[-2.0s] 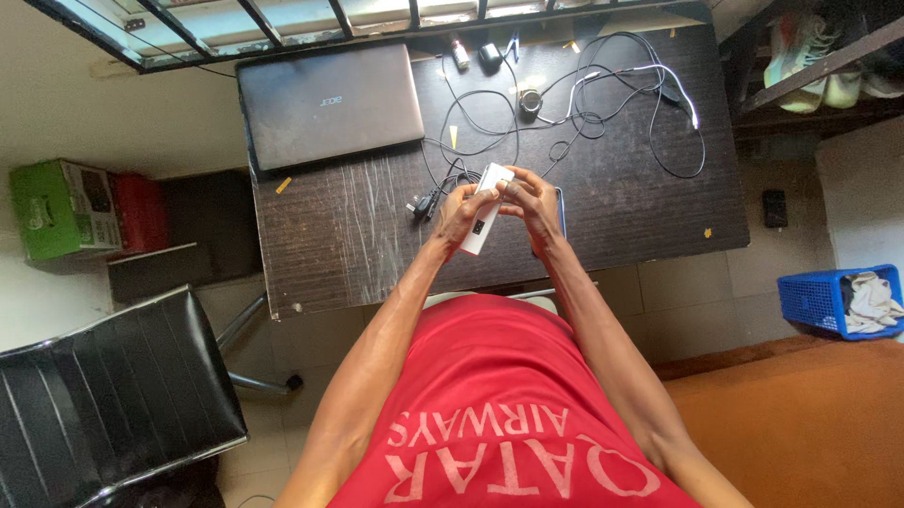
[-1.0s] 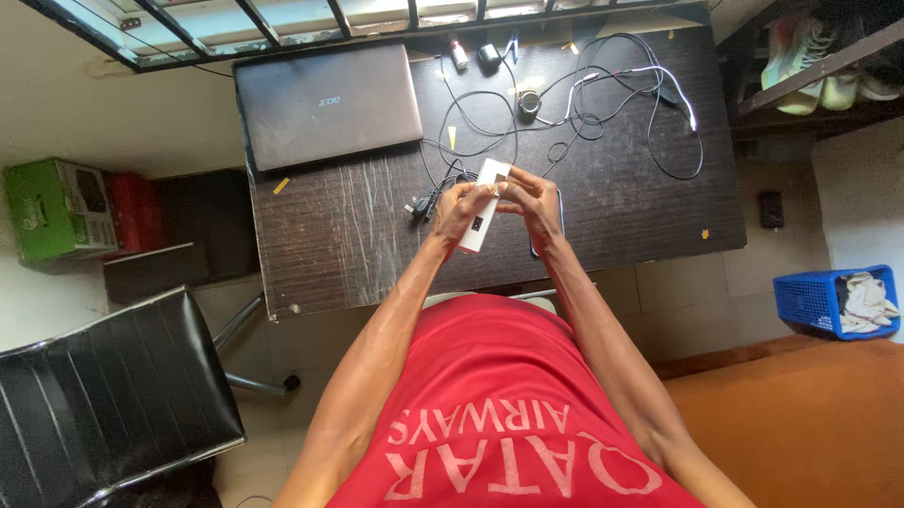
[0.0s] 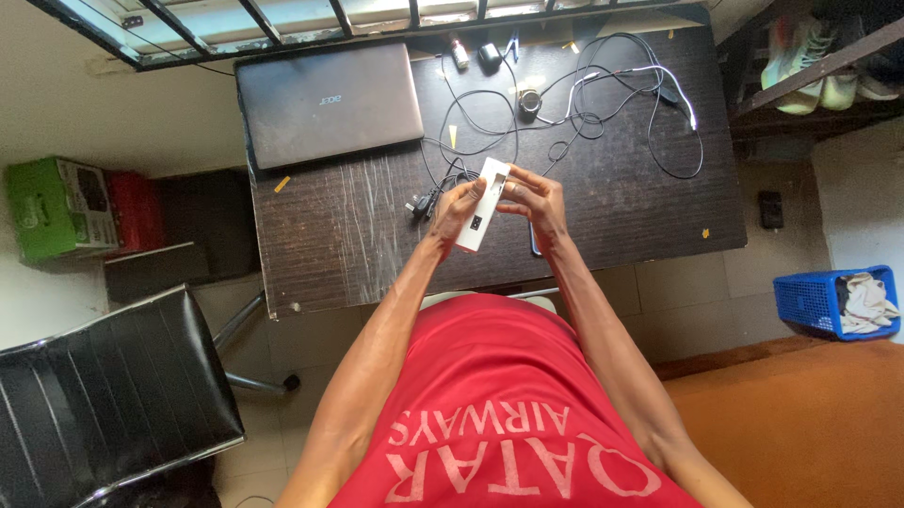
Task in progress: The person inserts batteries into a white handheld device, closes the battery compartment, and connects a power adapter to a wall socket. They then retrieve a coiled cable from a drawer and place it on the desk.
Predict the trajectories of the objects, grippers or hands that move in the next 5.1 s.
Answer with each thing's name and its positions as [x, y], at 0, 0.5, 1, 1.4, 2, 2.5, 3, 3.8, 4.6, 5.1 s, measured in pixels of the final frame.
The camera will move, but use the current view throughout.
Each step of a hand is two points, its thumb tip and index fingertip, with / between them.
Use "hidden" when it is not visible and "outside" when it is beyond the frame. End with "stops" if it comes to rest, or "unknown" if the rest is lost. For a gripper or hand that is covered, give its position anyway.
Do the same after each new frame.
white keypad meter device: [483, 203] [481, 205] [481, 205] [481, 203] [475, 201] [473, 200] [475, 197] [478, 191] stops
left hand: [478, 184]/[487, 197] [483, 188]/[494, 197] [487, 194]/[482, 184] [491, 193]/[483, 178] [449, 171]/[491, 174] [445, 168]/[494, 174] [464, 166]/[490, 180] [482, 173]/[462, 162] [481, 178]/[447, 161] [486, 182]/[447, 160]
right hand: [509, 185]/[507, 166] [501, 190]/[504, 172] [502, 189]/[503, 167] [502, 186]/[503, 164] [498, 184]/[509, 162] [498, 183]/[503, 171] [494, 177]/[500, 173] [502, 174]/[495, 170] [499, 185]/[491, 173] [501, 189]/[492, 178]

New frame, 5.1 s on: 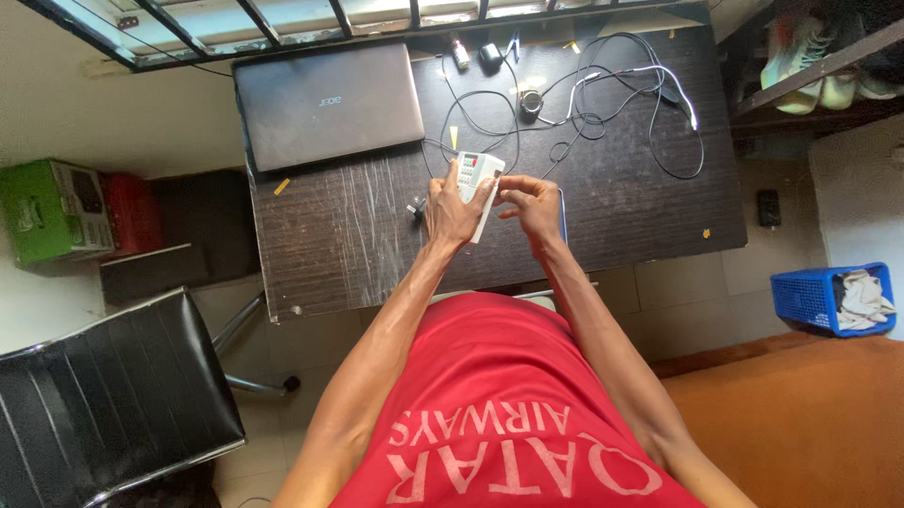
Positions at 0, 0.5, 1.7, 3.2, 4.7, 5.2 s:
white keypad meter device: [479, 192] [481, 187] [485, 185] [484, 195] [384, 226] [422, 203]
black power cord with plug: [418, 209] [418, 209] [418, 209] [418, 209] [387, 173] [458, 193]
left hand: [490, 186]/[450, 163] [488, 191]/[453, 157] [460, 190]/[463, 171] [467, 188]/[475, 193] [370, 234]/[386, 237] [409, 210]/[419, 214]
right hand: [506, 192]/[496, 182] [517, 181]/[507, 183] [513, 191]/[508, 187] [521, 176]/[517, 175] [479, 158]/[472, 148] [516, 217]/[509, 218]

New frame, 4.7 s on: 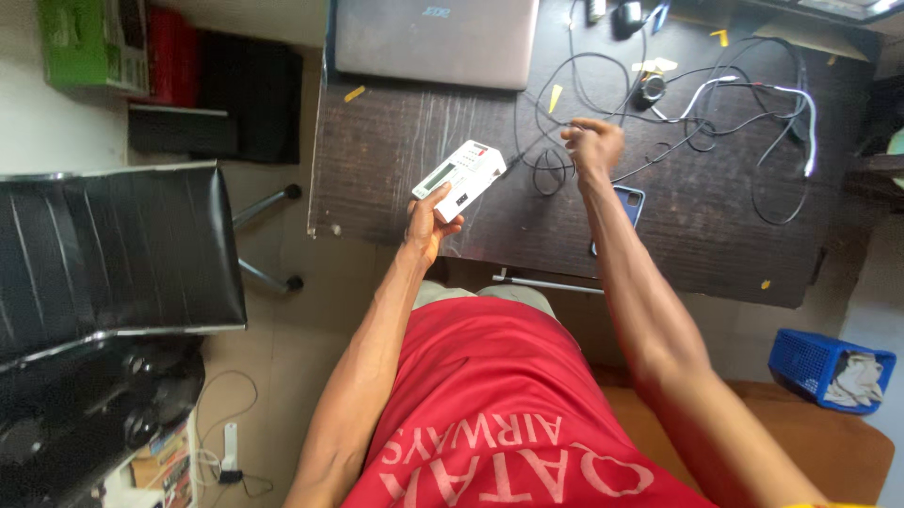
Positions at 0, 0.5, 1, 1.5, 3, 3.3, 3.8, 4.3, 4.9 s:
white keypad meter device: [459, 179] [508, 168] [497, 190] [532, 155] [566, 141] [566, 142] [558, 140] [549, 143] [561, 139]
black power cord with plug: [545, 161] [586, 200] [581, 207] [623, 246] [601, 259] [597, 258] [587, 262] [569, 253] [570, 263]
left hand: [445, 185]/[456, 191] [493, 173]/[498, 177] [471, 189]/[486, 197] [519, 160]/[525, 161] [555, 164]/[526, 122] [554, 166]/[530, 125] [545, 162]/[524, 118] [544, 161]/[525, 125] [550, 160]/[527, 117]
right hand: [577, 135]/[574, 122] [590, 210]/[581, 208] [567, 171]/[576, 180] [560, 190]/[558, 184] [565, 183]/[556, 204] [563, 184]/[552, 203] [559, 185]/[550, 210] [547, 183]/[540, 202] [554, 182]/[542, 189]

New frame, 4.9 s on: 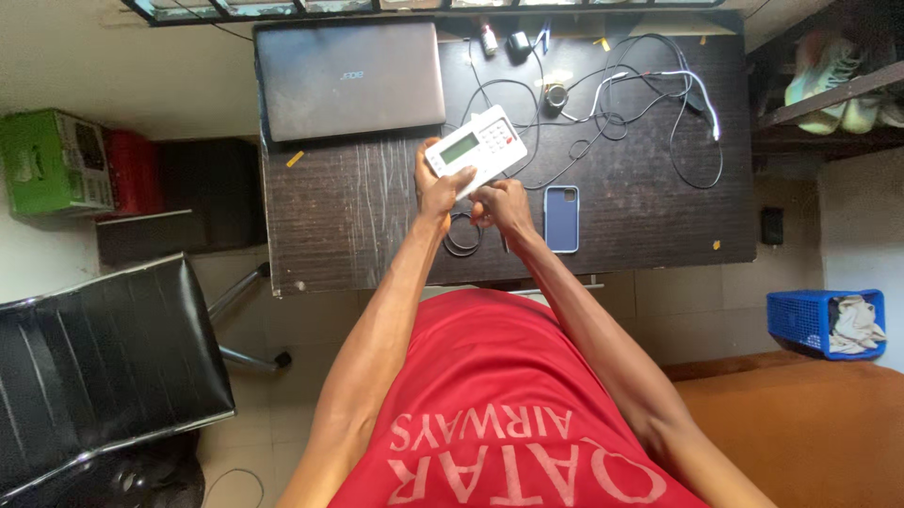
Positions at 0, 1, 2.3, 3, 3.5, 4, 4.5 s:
white keypad meter device: [476, 151] [409, 186] [323, 294] outside outside outside outside
black power cord with plug: [462, 231] [455, 226] [419, 233] outside outside outside outside
left hand: [471, 171]/[442, 140] [416, 205]/[420, 197] [345, 288]/[330, 290] outside outside outside outside
right hand: [479, 190]/[472, 199] [465, 197]/[467, 191] [427, 197]/[420, 181] outside/[150, 490] outside outside outside

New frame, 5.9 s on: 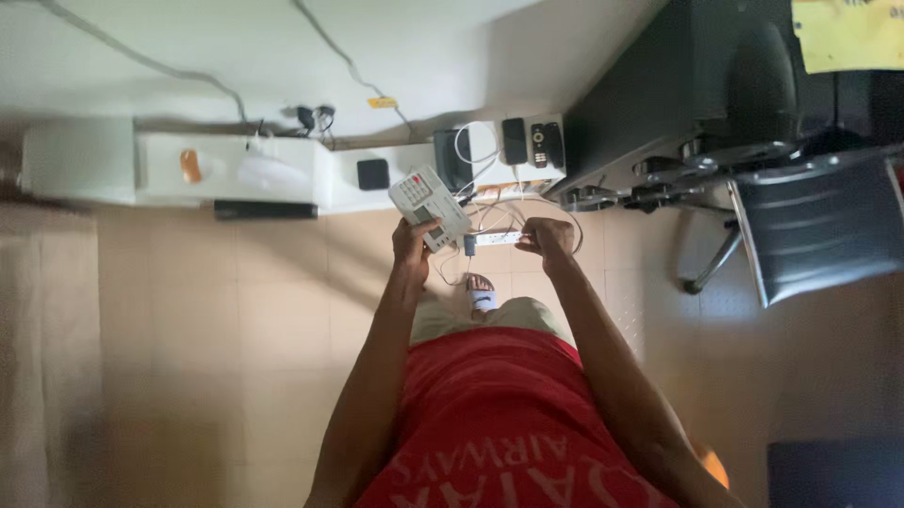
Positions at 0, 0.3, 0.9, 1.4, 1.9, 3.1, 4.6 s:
white keypad meter device: [429, 209] [439, 191] [453, 215] [469, 212] [464, 226] [493, 196] [486, 149]
black power cord with plug: [500, 231] [498, 223] [503, 252] [496, 276] [464, 267] [472, 219] [470, 218]
white charging cable: [476, 143] [476, 143] [476, 143] [476, 143] [476, 143] [475, 134] [444, 171]
left hand: [436, 222]/[426, 211] [438, 208]/[433, 196] [447, 229]/[449, 219] [450, 217]/[467, 202] [450, 219]/[469, 194] [488, 157]/[482, 159] [460, 206]/[455, 208]
right hand: [527, 226]/[526, 230] [534, 225]/[550, 220] [536, 258]/[550, 260] [524, 233]/[534, 227] [487, 247]/[486, 253] [494, 224]/[491, 223] [481, 207]/[478, 207]

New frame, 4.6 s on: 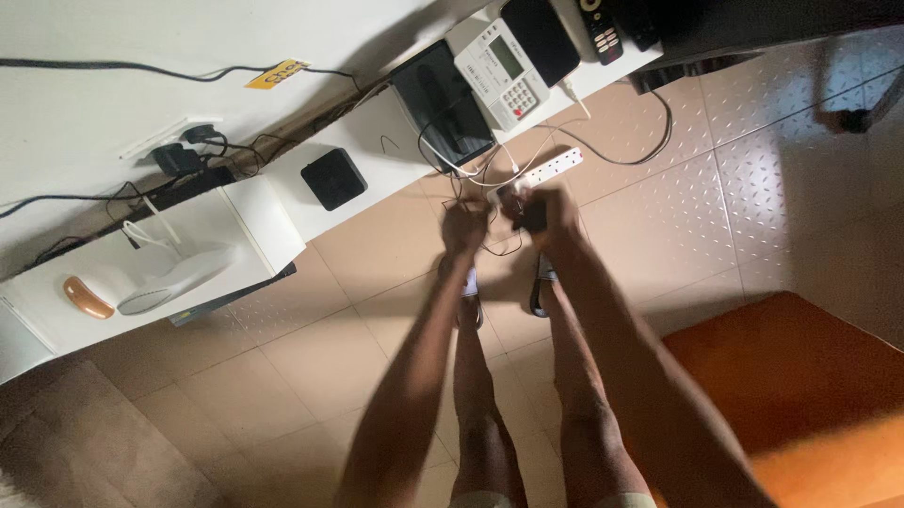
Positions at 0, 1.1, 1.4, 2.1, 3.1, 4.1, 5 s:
black power cord with plug: [520, 219] [547, 289] [543, 282] [522, 290] [579, 281] [589, 289] [579, 221]
white charging cable: [445, 159] [435, 156] [434, 152] [356, 171] [385, 173] stops
left hand: [494, 200]/[485, 201] [437, 163]/[457, 171] [461, 169]/[472, 172] [355, 194]/[371, 189] [553, 302]/[550, 285] [592, 290]/[597, 276] [545, 237]/[540, 228]
right hand: [532, 193]/[525, 192] [552, 253]/[547, 258] [545, 249]/[543, 255] [518, 258]/[520, 262] [586, 273]/[592, 257] [625, 292]/[636, 276] [581, 226]/[581, 213]

